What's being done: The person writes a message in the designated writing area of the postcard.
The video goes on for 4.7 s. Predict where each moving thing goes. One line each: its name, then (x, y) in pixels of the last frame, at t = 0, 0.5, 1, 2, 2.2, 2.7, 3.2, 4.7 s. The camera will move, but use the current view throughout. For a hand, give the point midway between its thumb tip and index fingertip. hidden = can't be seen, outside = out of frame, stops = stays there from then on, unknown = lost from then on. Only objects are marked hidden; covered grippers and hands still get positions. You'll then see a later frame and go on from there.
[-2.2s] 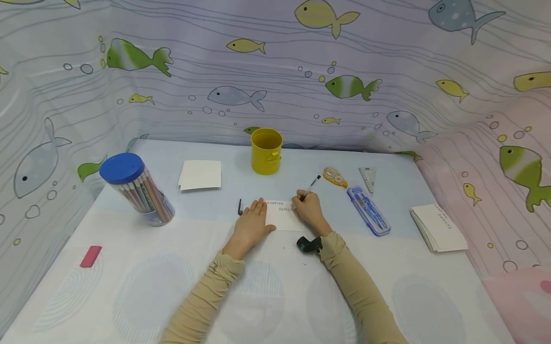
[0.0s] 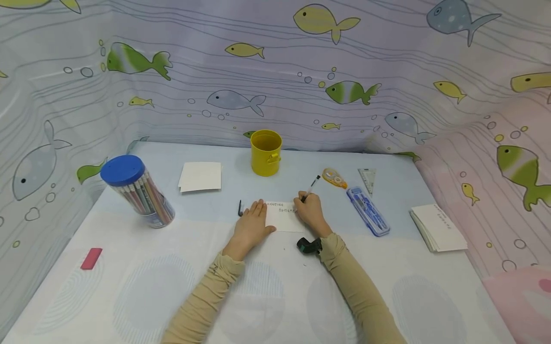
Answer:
black and clear pen: (311, 188) (323, 192) (330, 193) (328, 194) (327, 193) (327, 195) (321, 195) hidden
black pen cap: (239, 208) (239, 208) (239, 208) (239, 208) (241, 204) (247, 203) (257, 191) hidden
right hand: (297, 202) (304, 199) (309, 191) (307, 188) (307, 188) (306, 187) (303, 189) unknown

